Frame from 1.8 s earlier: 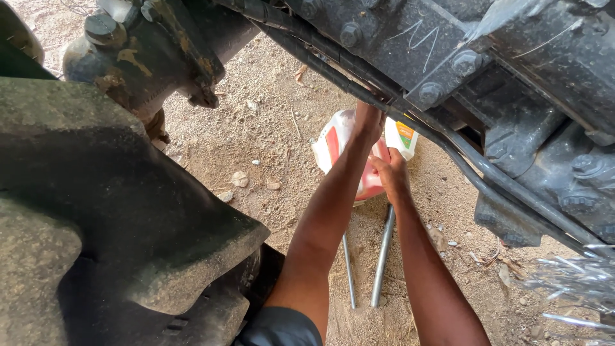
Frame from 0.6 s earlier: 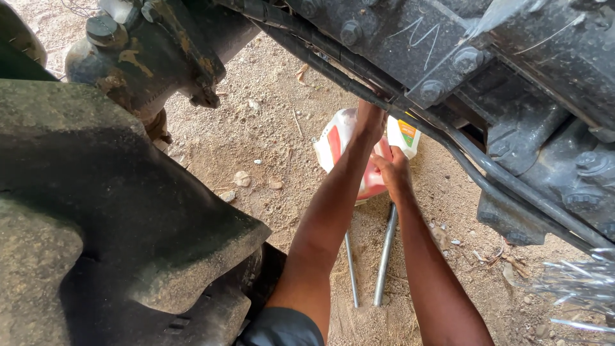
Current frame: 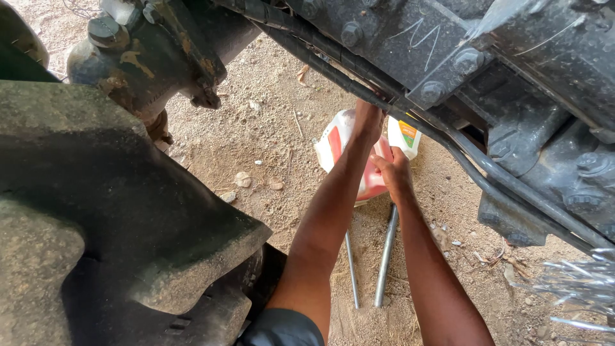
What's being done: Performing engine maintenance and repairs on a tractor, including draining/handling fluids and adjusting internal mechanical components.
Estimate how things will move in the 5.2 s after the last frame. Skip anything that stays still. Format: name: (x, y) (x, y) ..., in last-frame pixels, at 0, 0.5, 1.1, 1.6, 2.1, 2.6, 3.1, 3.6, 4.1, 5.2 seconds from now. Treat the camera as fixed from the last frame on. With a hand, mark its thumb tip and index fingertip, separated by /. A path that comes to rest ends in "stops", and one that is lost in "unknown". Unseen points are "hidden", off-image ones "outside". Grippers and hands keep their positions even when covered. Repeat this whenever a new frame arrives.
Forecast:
red and white plastic jug: (354, 157) (359, 160) (359, 157) (362, 157) (350, 155) (350, 155) (350, 155) (350, 155) (350, 155) (327, 157)
black oily drain plug: hidden hidden (350, 98) (355, 97) (360, 112) (335, 155) (313, 186) (298, 213) (294, 217) (280, 218)
left hand: (381, 87)/(383, 92) (366, 86)/(376, 90) (347, 85)/(348, 83) (349, 90)/(354, 88) (353, 103)/(358, 101) (328, 153)/(332, 142) (307, 187)/(307, 176) (292, 205)/(294, 198) (286, 208)/(288, 201) (302, 185)/(304, 176)
right hand: (371, 157)/(377, 155) (372, 159)/(379, 156) (374, 157)/(377, 152) (374, 149)/(382, 143) (363, 124)/(369, 111) (343, 155)/(343, 144) (316, 188)/(320, 177) (299, 217)/(301, 210) (302, 216)/(300, 209) (379, 189)/(383, 176)

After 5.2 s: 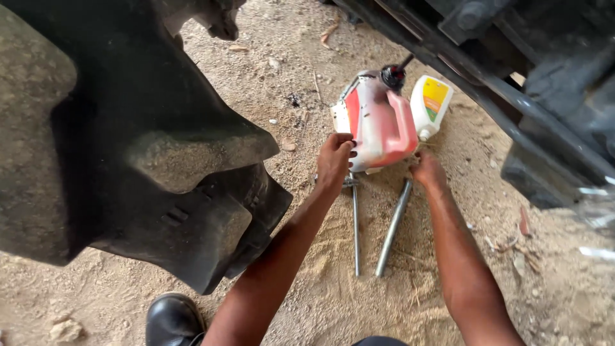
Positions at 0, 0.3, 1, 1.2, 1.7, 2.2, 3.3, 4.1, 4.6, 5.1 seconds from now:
red and white plastic jug: (377, 121) (381, 123) (394, 119) (395, 114) (401, 113) (395, 117) (395, 117) (414, 105) (421, 103) (426, 101)
white bottle with yellow label: (430, 105) (430, 105) (445, 101) (445, 101) (451, 100) (449, 123) (336, 118) (351, 103) (362, 100) (376, 93)
left hand: (350, 145)/(352, 138) (360, 133)/(364, 127) (366, 126)/(366, 121) (368, 124)/(369, 119) (387, 119)/(388, 115) (418, 120)/(415, 113) (377, 85)/(357, 59) (368, 102)/(352, 75) (360, 109)/(349, 75) (375, 102)/(363, 77)
right hand: (413, 167)/(417, 154) (406, 147)/(416, 138) (421, 136)/(429, 129) (426, 131)/(432, 133) (421, 131)/(423, 139) (458, 128)/(465, 125) (440, 123)/(443, 121) (435, 107)/(444, 101) (437, 102)/(444, 100) (437, 103)/(446, 98)

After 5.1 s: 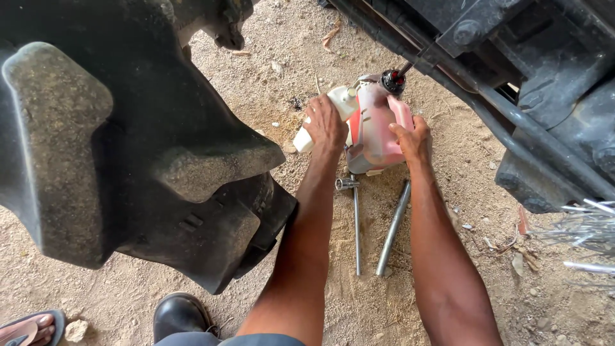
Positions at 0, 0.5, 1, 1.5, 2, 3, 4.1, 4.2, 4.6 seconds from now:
red and white plastic jug: (377, 125) (383, 127) (384, 127) (385, 127) (385, 128) (386, 129) (390, 127) (390, 126) (393, 130)
white bottle with yellow label: (324, 119) (339, 108) (339, 108) (341, 109) (342, 109) (343, 111) stops
left hand: (335, 123)/(323, 99) (352, 112)/(335, 86) (351, 113)/(336, 86) (357, 114)/(337, 88) (357, 117)/(337, 87) (363, 120)/(338, 90) (357, 121)/(343, 96) stops
right hand: (391, 125)/(402, 119) (394, 130)/(407, 123) (397, 130)/(405, 125) (398, 130)/(405, 126) (397, 129)/(405, 124) (398, 130)/(406, 126) (408, 126)/(415, 116) (408, 126)/(415, 116) (407, 125)/(426, 112)

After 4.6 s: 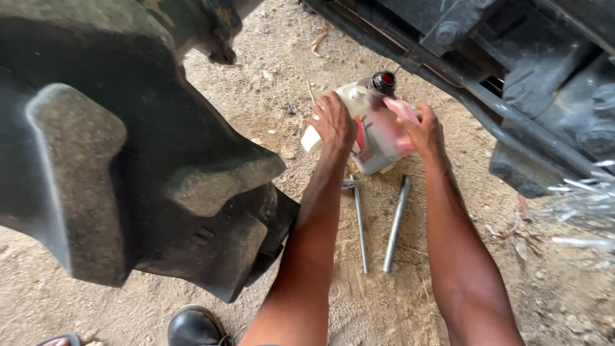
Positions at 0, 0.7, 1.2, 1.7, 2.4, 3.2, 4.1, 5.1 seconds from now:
red and white plastic jug: (382, 128) (401, 169) stops
white bottle with yellow label: (335, 115) (342, 127) (405, 186) (455, 217) (506, 229) stops
black oily drain plug: hidden hidden (330, 196) (330, 196) hidden hidden (379, 163) (392, 154)
left hand: (345, 118)/(330, 97) (343, 120)/(333, 92) (415, 176)/(389, 132) (407, 139)/(385, 127) (325, 186)/(326, 187) (322, 202)/(317, 200) (373, 164)/(371, 157) (383, 155)/(381, 147)
right hand: (398, 121)/(416, 106) (392, 100)/(396, 100) (406, 143)/(413, 147) (468, 178)/(476, 185) (390, 202)/(391, 204) (372, 204)/(374, 206) (386, 154)/(378, 161) (403, 146)/(394, 149)

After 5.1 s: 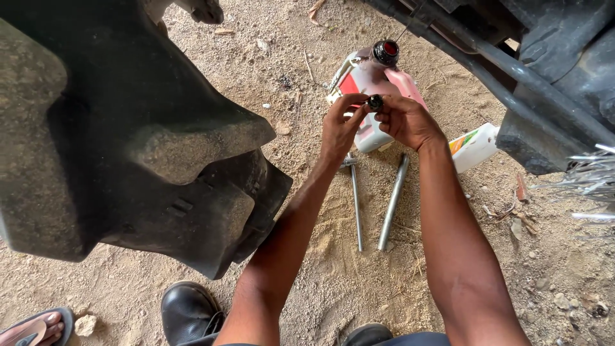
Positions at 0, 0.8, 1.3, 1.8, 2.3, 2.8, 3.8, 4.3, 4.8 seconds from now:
black oily drain plug: (374, 102) (366, 103) (371, 86) (376, 66) (373, 60) (362, 66) hidden hidden (308, 153)
left hand: (367, 107)/(366, 100) (369, 115)/(362, 94) (367, 96)/(359, 78) (371, 81)/(366, 56) (351, 56)/(361, 52) (352, 73)/(353, 63) (312, 160)/(313, 157) (330, 148)/(328, 139) (339, 132)/(340, 123)
right hand: (386, 95)/(378, 100) (379, 103)/(376, 93) (382, 91)/(376, 73) (389, 85)/(386, 45) (390, 78)/(386, 36) (376, 75)/(366, 52) (357, 146)/(356, 139) (364, 153)/(365, 150) (364, 152)/(362, 144)

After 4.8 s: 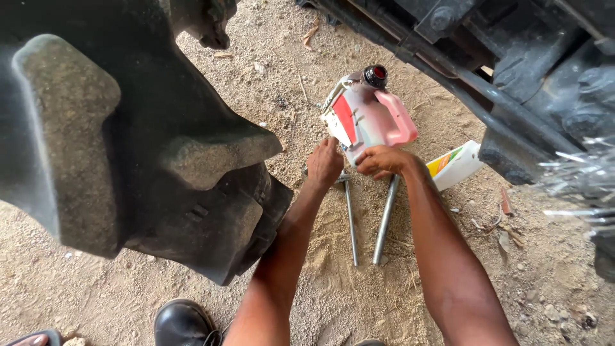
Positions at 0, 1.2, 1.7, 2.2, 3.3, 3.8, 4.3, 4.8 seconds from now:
left hand: (335, 152)/(335, 144) (366, 106)/(351, 95) (359, 105)/(351, 105) (363, 124)/(346, 121) unknown
right hand: (358, 171)/(356, 163) (370, 128)/(371, 126) (359, 135)/(360, 127) (355, 140)/(351, 123) unknown

